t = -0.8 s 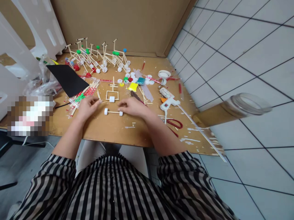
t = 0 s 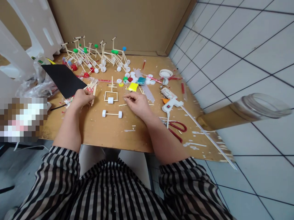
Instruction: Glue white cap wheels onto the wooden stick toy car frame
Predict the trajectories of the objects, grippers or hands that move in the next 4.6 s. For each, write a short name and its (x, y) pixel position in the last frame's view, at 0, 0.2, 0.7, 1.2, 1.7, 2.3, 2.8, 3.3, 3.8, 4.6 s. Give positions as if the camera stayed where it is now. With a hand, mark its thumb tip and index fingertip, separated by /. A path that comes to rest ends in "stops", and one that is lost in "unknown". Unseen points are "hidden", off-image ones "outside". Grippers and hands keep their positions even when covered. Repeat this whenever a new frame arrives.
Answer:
short wooden stick: (94, 95) (99, 91) (115, 102) (116, 103) (112, 100) (114, 103) (112, 99) (114, 103) (107, 103) (108, 105)
short wooden stick: (95, 94) (100, 91) (117, 101) (117, 103) (114, 100) (116, 103) (114, 99) (116, 101) (117, 102) (118, 105)
left hand: (95, 98)/(92, 98) (104, 93)/(99, 94) (122, 107)/(114, 104) (122, 106)/(118, 105) (119, 100)/(114, 101) (121, 106)/(118, 104) (120, 108)/(114, 106) (118, 110)/(115, 108) (113, 109)/(110, 107) (112, 110)/(109, 109)
right hand: (123, 98)/(120, 99) (120, 97)/(118, 97) (116, 97)/(116, 92) (116, 99)/(113, 90) (108, 113)/(111, 81) (108, 115)/(109, 87) (110, 108)/(113, 86) (112, 102)/(116, 103) (114, 107)/(113, 106) (115, 106)/(112, 107)

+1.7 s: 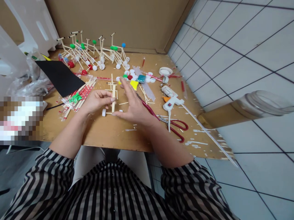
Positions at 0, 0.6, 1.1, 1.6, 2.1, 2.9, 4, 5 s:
short wooden stick: (113, 98) (115, 102) (113, 97) (114, 100) (107, 100) (107, 103) stops
short wooden stick: (114, 98) (116, 102) (114, 97) (116, 100) (117, 101) (118, 103) stops
left hand: (120, 98)/(114, 100) (122, 105)/(118, 102) (120, 107)/(114, 105) (119, 109)/(115, 107) (113, 107)/(109, 106) (112, 109)/(108, 108) stops
right hand: (108, 113)/(111, 79) (108, 115)/(109, 84) (110, 107)/(113, 84) (112, 101)/(116, 102) (114, 106)/(113, 104) stops

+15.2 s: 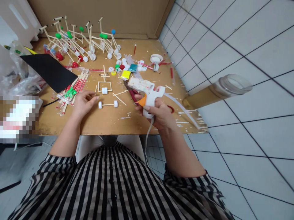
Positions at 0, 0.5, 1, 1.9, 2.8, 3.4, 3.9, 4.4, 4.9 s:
white hot glue gun: (147, 92) (138, 96) (137, 100) (132, 110) (132, 107) (141, 106) (132, 108) (131, 110) (129, 110)
left hand: (98, 97)/(96, 95) (104, 109)/(103, 103) (104, 109)/(103, 103) (105, 109)/(103, 103) (105, 109)/(104, 103) stops
right hand: (139, 107)/(141, 96) (134, 111)/(134, 106) (135, 113)/(133, 105) (134, 119)/(129, 113) (135, 118)/(131, 108) (140, 117)/(138, 110) (134, 119)/(130, 110) (133, 119)/(127, 109) (132, 118)/(125, 107)

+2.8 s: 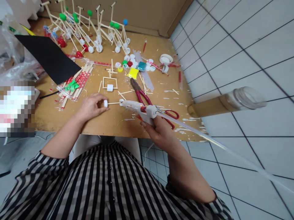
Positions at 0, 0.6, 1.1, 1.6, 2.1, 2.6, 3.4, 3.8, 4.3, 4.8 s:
white hot glue gun: (140, 110) (148, 110) (139, 111) (138, 113) (137, 113) (136, 113) (135, 113) (132, 115) (130, 119) (131, 117)
right hand: (141, 121)/(137, 109) (147, 121)/(144, 113) (139, 122)/(135, 111) (138, 123)/(132, 111) (138, 121)/(131, 108) (139, 122)/(131, 110) (138, 123)/(131, 110) (138, 125)/(131, 110) (137, 127)/(128, 113) (137, 126)/(129, 112)

